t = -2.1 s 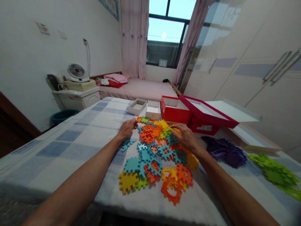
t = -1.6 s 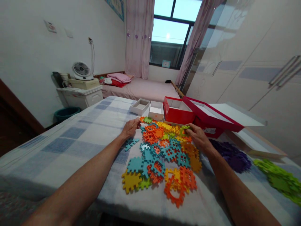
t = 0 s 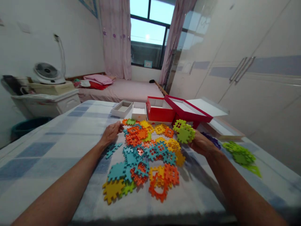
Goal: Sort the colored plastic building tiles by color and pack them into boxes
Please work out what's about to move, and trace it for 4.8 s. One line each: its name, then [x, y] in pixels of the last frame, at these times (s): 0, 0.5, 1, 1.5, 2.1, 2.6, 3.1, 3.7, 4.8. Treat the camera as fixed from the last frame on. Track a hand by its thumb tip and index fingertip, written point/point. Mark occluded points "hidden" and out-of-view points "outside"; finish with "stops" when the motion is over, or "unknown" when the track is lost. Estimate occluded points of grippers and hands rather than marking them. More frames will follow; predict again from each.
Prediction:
bunch of lime green tiles: [184, 131] [253, 147] [239, 149] [239, 149] hidden hidden hidden hidden hidden
bunch of lime green tiles: [148, 137] [148, 137] [148, 137] [148, 137] [149, 138] [137, 128] [130, 124] [136, 127] [134, 180]
left hand: [120, 122]/[123, 127] [122, 122]/[123, 127] [121, 122]/[123, 127] [119, 121]/[123, 127] [119, 122]/[124, 127] [127, 126]/[130, 131] [118, 120]/[123, 133] stops
right hand: [181, 132]/[177, 130] [251, 147]/[252, 150] unknown

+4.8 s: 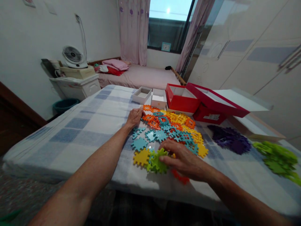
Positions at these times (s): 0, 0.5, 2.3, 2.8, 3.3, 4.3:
bunch of lime green tiles: [159, 161] [153, 164] [298, 165] [293, 171] hidden hidden
stack of solid yellow tiles: [202, 150] [202, 150] [202, 150] [202, 150] [202, 150] [207, 142]
right hand: [162, 155]/[164, 156] [156, 166]/[156, 160] outside outside [273, 152]/[260, 145] [207, 139]/[202, 136]

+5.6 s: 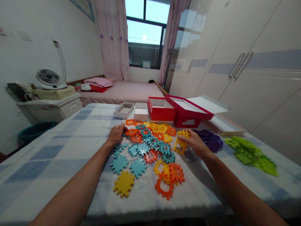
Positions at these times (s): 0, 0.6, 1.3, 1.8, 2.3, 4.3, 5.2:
stack of solid yellow tiles: [182, 141] [177, 144] [188, 144] [229, 167] [234, 170] stops
right hand: [178, 136]/[181, 134] [177, 147]/[176, 142] [187, 148]/[185, 139] [231, 162]/[230, 157] [170, 133]/[169, 127] [155, 129]/[158, 128] [160, 125]/[162, 120]

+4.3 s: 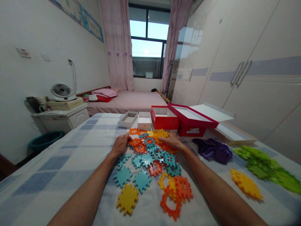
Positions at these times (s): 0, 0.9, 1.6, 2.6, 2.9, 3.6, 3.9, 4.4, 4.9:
bunch of yellow window tiles: [161, 134] [164, 133] [224, 175] [223, 179] stops
right hand: [159, 138]/[162, 138] [164, 134]/[166, 129] [227, 174]/[220, 163] [219, 157]/[222, 151] [218, 151]/[217, 145] [181, 155]/[174, 150] [173, 155]/[168, 153] [171, 135]/[168, 138] [157, 135]/[158, 132]

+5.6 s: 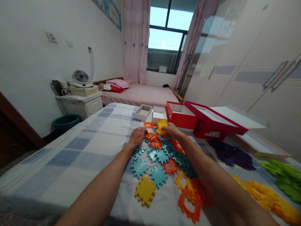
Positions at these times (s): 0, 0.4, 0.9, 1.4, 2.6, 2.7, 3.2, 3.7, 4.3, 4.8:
bunch of mixed yellow tiles: [162, 127] [160, 126] [174, 122] [171, 127] [230, 176] stops
teal window tile: [182, 159] [182, 159] [182, 159] [182, 159] [182, 159] [182, 159] [182, 159] [181, 156] [163, 177] [162, 176]
teal open frame tile: hidden hidden hidden [160, 131] [150, 131] [150, 131] [147, 131] stops
left hand: [146, 126]/[148, 135] [146, 125]/[148, 135] [146, 126]/[148, 135] [160, 132]/[160, 135] [147, 129]/[147, 131] [147, 129]/[148, 131] [145, 126]/[145, 131] stops
right hand: [161, 129]/[160, 128] [160, 128]/[159, 126] [174, 124]/[174, 120] [171, 128]/[172, 125] [252, 182]/[241, 170] [250, 180]/[240, 170] [194, 168]/[190, 155] [183, 161]/[181, 149] [169, 190]/[163, 173] [144, 202]/[147, 191]

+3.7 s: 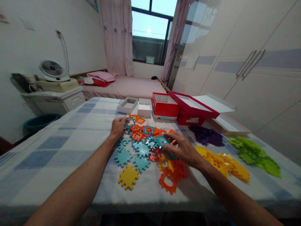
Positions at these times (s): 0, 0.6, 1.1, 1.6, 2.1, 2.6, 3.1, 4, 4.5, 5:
solid yellow square tile: [128, 176] [128, 176] [122, 177] [147, 150] [215, 142] hidden hidden hidden hidden hidden
teal window tile: [163, 143] [145, 162] stops
orange tile with arched opening: [168, 181] [168, 181] [168, 181] [168, 181] [168, 181] [168, 181] [164, 178] [163, 152] [155, 148] [155, 148]
right hand: [163, 146]/[162, 136] [148, 172]/[143, 158] [126, 186]/[129, 177] [155, 145]/[150, 144] [221, 144]/[216, 141] [187, 157]/[182, 154] [165, 155]/[164, 157] [165, 154]/[164, 155] [173, 172]/[169, 165] [167, 171]/[166, 170]

